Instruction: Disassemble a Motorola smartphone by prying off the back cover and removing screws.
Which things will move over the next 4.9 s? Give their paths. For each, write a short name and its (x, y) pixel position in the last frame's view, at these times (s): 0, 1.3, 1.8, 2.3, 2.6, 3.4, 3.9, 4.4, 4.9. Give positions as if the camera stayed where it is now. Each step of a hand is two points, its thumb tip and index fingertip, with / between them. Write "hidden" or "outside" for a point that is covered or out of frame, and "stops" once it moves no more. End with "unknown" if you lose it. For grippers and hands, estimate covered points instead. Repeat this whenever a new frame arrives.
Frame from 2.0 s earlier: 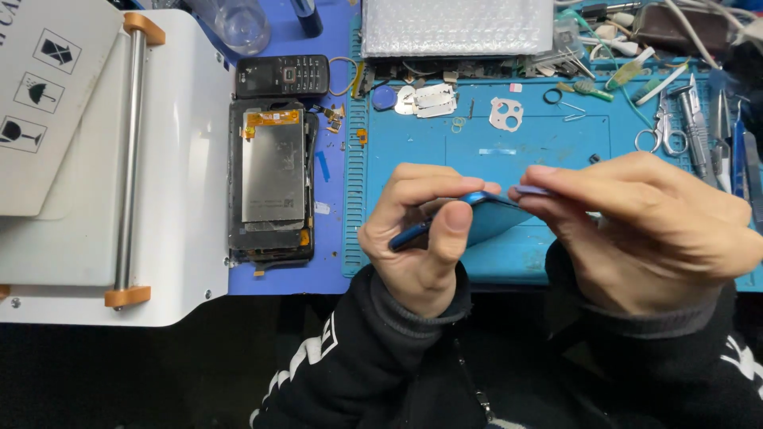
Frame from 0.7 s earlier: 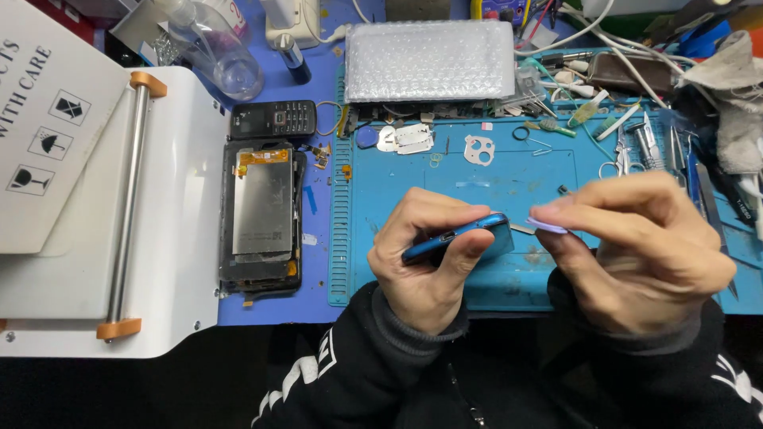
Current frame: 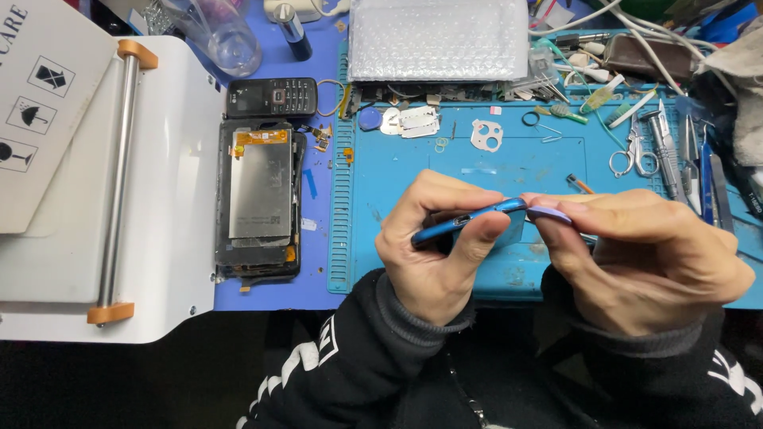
Motorola smartphone body: (470, 220) (490, 231) (528, 216) (531, 226) (529, 226) (525, 240) (497, 247) (493, 249) (501, 245)
dark blue phone back cover: (470, 216) (487, 228) (528, 207) (531, 222) (529, 224) (527, 238) (497, 245) (494, 247) (501, 243)
lilac plastic pry pick: (548, 213) (560, 214) (579, 210) (575, 230) (553, 239) (584, 255) (593, 255) (584, 254) (566, 254)
left hand: (503, 217)/(485, 206) (544, 198)/(521, 212) (494, 222)/(515, 197) (513, 236)/(534, 219) (545, 231)/(542, 215) (492, 254)/(525, 222) (545, 249)/(539, 221) (547, 250)/(541, 229) (495, 248)/(483, 219)
right hand: (544, 211)/(579, 213) (600, 212)/(588, 201) (603, 206)/(588, 196) (598, 230)/(587, 214) (578, 231)/(570, 219) (572, 253)/(603, 257) (584, 247)/(613, 258) (590, 250)/(603, 251) (591, 262)/(574, 246)

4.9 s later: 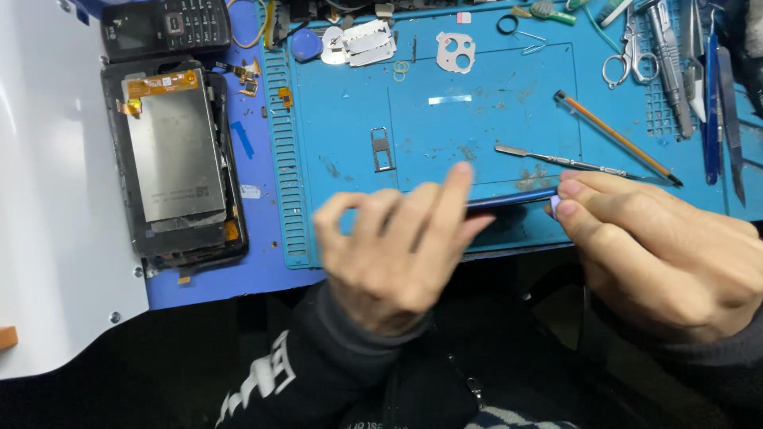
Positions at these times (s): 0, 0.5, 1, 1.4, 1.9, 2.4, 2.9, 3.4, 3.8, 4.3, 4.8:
Motorola smartphone body: (477, 205) (446, 207) (437, 215) (428, 224) (419, 228) (397, 236) (418, 249) (456, 254) (491, 259) (427, 208) (437, 190)
dark blue phone back cover: (477, 203) (445, 203) (437, 212) (428, 221) (419, 225) (396, 234) (417, 246) (456, 250) (491, 254) (432, 198) (435, 178)
lilac plastic pry pick: (556, 205) (539, 201) (520, 202) (501, 213) (480, 220) (451, 239) (462, 253) (524, 269) (572, 249) (559, 176) (531, 162)
left hand: (470, 208)/(453, 174) (434, 217)/(415, 189) (446, 241)/(425, 199) (452, 245)/(431, 204) (452, 253)/(429, 202) (358, 260)/(410, 194) (398, 249)/(422, 193) (507, 240)/(500, 184) (473, 286)/(457, 203) (252, 155)/(328, 145) (403, 181)/(392, 175)
right hand: (586, 211)/(565, 195) (546, 201)/(554, 192) (536, 202)/(531, 192) (511, 205)/(518, 201) (495, 217)/(489, 203) (454, 239)/(455, 225) (460, 241)/(470, 237) (524, 257)/(533, 242) (550, 243)/(611, 236) (539, 172)/(591, 155) (516, 163)/(574, 148)

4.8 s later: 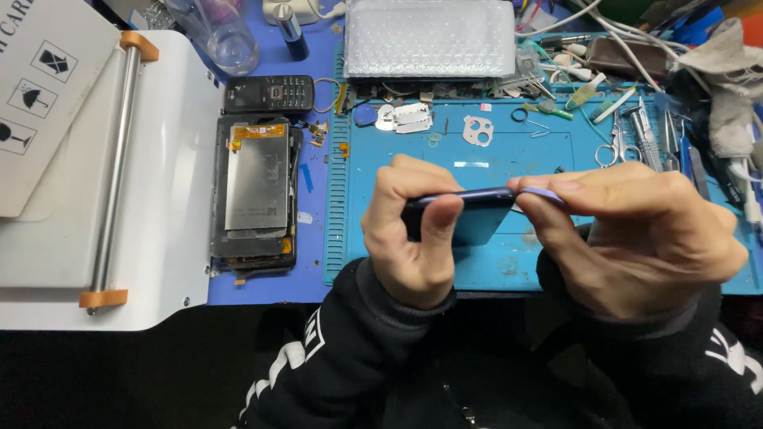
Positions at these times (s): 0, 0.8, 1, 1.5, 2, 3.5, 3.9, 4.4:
Motorola smartphone body: (470, 205) (504, 215) (499, 216) (479, 214) (546, 209) (501, 237) (496, 251) (496, 229)
dark blue phone back cover: (470, 197) (504, 212) (499, 213) (524, 208) (546, 204) (503, 231) (496, 241) (496, 229)
lilac plastic pry pick: (539, 193) (570, 224) (553, 223) (477, 225) (641, 208) (531, 237) (542, 245) (554, 226)
left hand: (448, 193)/(437, 195) (490, 199)/(476, 213) (486, 198)/(470, 214) (469, 205)/(485, 206) (499, 234)/(509, 201) (487, 258)/(499, 218) (451, 268)/(470, 238) (459, 286)/(472, 250)
right hand: (529, 194)/(568, 184) (564, 229)/(582, 217) (546, 219)/(575, 214) (506, 264)/(489, 217) (631, 210)/(647, 208) (557, 260)/(539, 233) (573, 261)/(558, 235) (588, 208)/(589, 188)

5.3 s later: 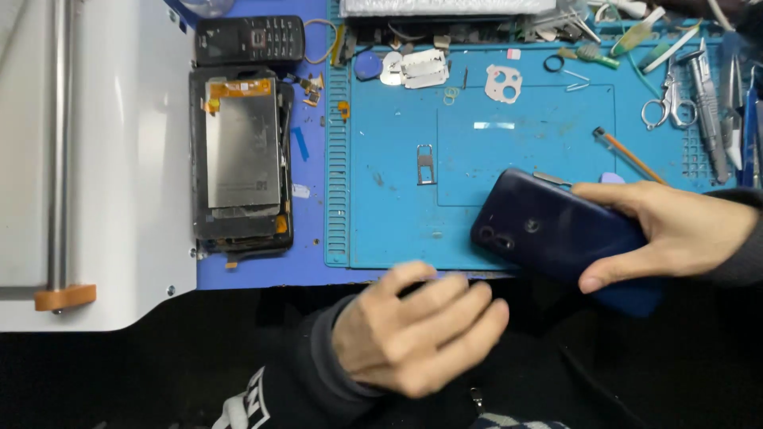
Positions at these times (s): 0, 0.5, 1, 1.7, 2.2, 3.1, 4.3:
Motorola smartphone body: (566, 242) (520, 226) (516, 228) (515, 231) (521, 233) (524, 216) (516, 226)
dark blue phone back cover: (566, 242) (520, 226) (516, 228) (515, 231) (521, 231) (518, 210) (518, 299)
left hand: (488, 339)/(506, 313) (466, 274)/(463, 177) (472, 272)/(465, 184) (469, 274)/(465, 187) (474, 272)/(478, 181) (482, 272)/(490, 185) (449, 312)/(468, 289)
right hand: (580, 277)/(548, 208) (535, 268)/(516, 178) (548, 276)/(532, 182) (544, 272)/(537, 181) (532, 285)/(501, 222) (488, 261)/(488, 228) (583, 327)/(560, 289)

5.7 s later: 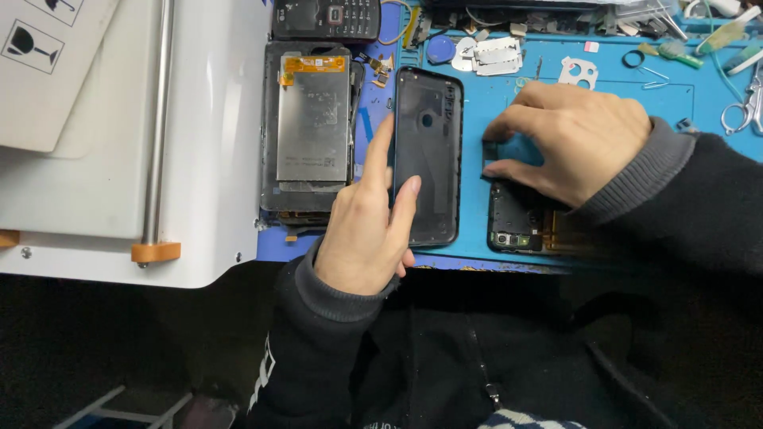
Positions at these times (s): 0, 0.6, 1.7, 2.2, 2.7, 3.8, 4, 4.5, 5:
Motorola smartphone body: (554, 224) (554, 224) (554, 224) (554, 224) (554, 224) (554, 224) (554, 224) (554, 224) (597, 218)
dark blue phone back cover: (428, 157) (450, 161) (469, 153) stops
SIM card tray: (491, 153) (503, 140) (465, 158) stops
flat metal spudger: (696, 181) (696, 181) (696, 181) (696, 181) (696, 181) (696, 181) (696, 181) (703, 191) (728, 185)
left hand: (414, 184)/(386, 115) (419, 201)/(408, 149) (461, 280)/(465, 271) (482, 293)/(488, 281) (569, 307)/(576, 300) (568, 248)/(566, 208) (576, 252)/(564, 209) (547, 260)/(569, 170) (579, 255)/(596, 181)
right hand: (492, 174)/(497, 135) (505, 161)/(518, 119) (547, 316)/(574, 338) (530, 305)/(557, 325) (521, 292)/(540, 305) (682, 311)/(705, 329) (728, 230)/(738, 215) (716, 200)/(731, 187) outside

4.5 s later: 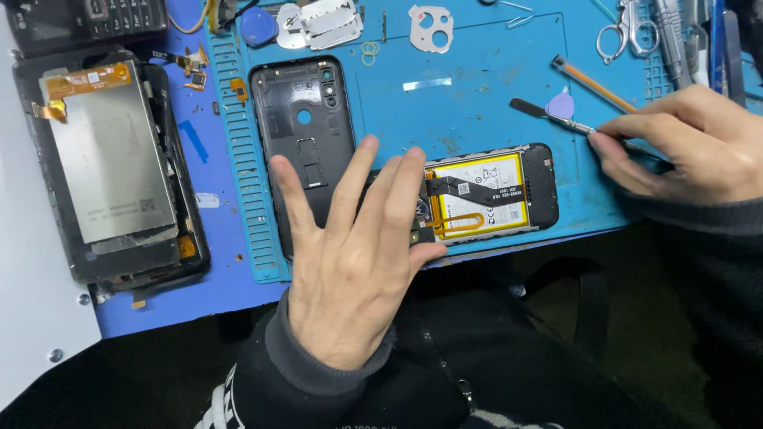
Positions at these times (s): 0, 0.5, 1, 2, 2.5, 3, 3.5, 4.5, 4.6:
Motorola smartphone body: (467, 195) (488, 185) (494, 190) stops
flat metal spudger: (590, 130) (617, 116) (596, 105) stops
grey precision screwdriver: (672, 42) (672, 42) (672, 42) (747, 92) (709, 78) (652, 118) (629, 134) (724, 147) (711, 124)
left hand: (433, 252)/(413, 154) (464, 239)/(449, 159) (469, 240)/(458, 177) (475, 251)/(454, 189) (480, 240)/(459, 184) (468, 198)/(456, 185) unknown
right hand: (601, 139)/(609, 123) (641, 103)/(652, 81) outside (721, 108)/(714, 57) (661, 102)/(646, 78) (635, 140)/(617, 142) (633, 129)/(613, 131) (652, 108)/outside (643, 104)/(750, 52)

